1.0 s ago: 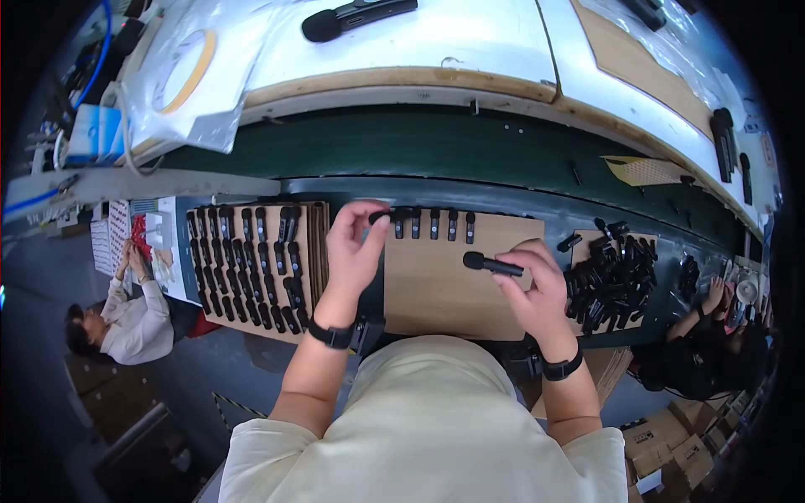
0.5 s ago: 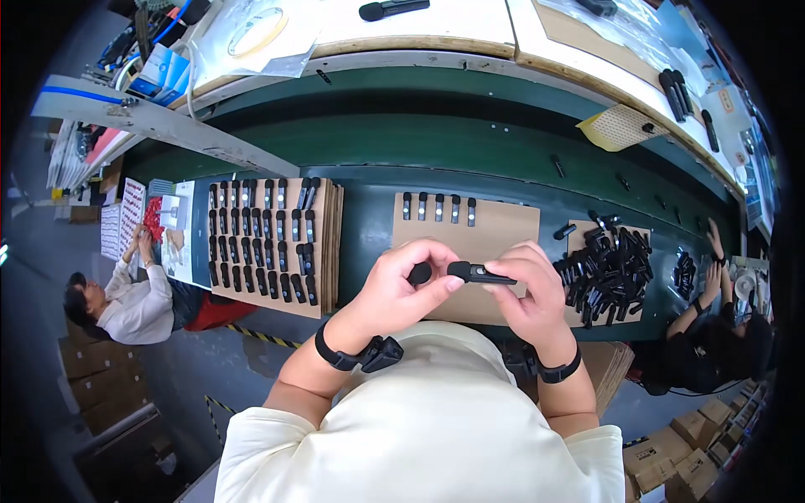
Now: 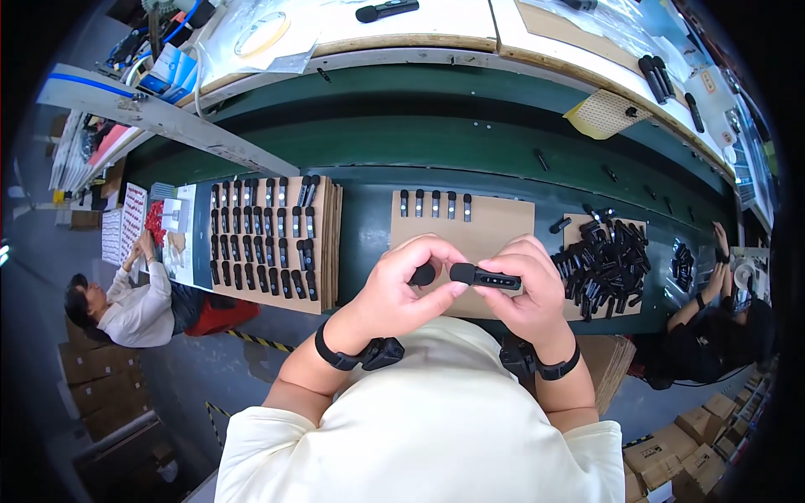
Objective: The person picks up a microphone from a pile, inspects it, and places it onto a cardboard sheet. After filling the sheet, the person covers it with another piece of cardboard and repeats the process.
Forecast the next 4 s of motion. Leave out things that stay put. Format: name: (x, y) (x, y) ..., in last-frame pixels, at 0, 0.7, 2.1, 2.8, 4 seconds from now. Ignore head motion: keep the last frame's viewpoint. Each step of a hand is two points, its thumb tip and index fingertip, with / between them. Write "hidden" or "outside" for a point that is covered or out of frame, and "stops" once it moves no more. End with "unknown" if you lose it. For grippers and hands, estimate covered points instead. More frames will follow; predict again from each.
small black microphone: (484, 277) (489, 227) (483, 207) stops
small black microphone: (423, 273) (425, 239) (446, 237) (462, 276) (476, 252)
left hand: (459, 292)/(460, 264) (443, 250)/(443, 225) (438, 235)/(432, 213) (451, 286)/(460, 263) (468, 252)/(479, 250)
right hand: (476, 285)/(485, 263) (480, 235)/(479, 213) (467, 238)/(462, 219) (479, 286)/(483, 261) (483, 244)/(482, 224)

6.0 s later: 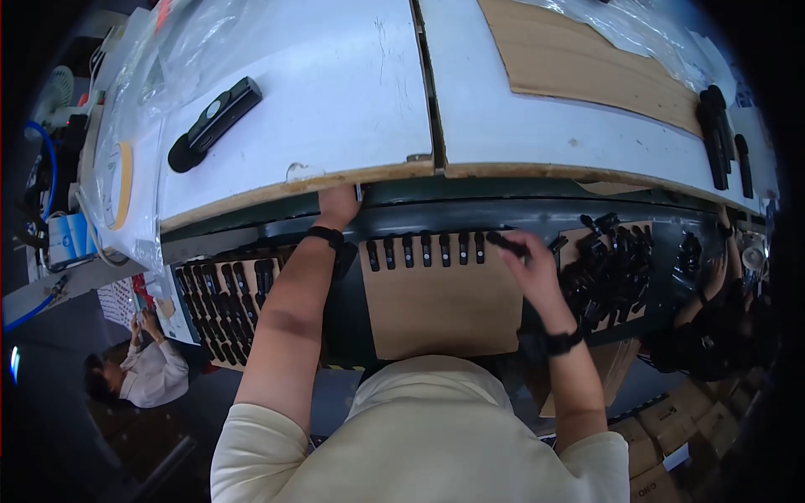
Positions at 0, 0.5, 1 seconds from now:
small black microphone: (507, 244) (469, 393) (431, 499)
small black microphone: hidden (369, 309) (388, 445)
left hand: (359, 193)/(354, 179) (396, 288)/(400, 272) (437, 401)/(435, 386)
right hand: (500, 249)/(505, 234) (477, 343)/(485, 332) (452, 402)/(460, 395)

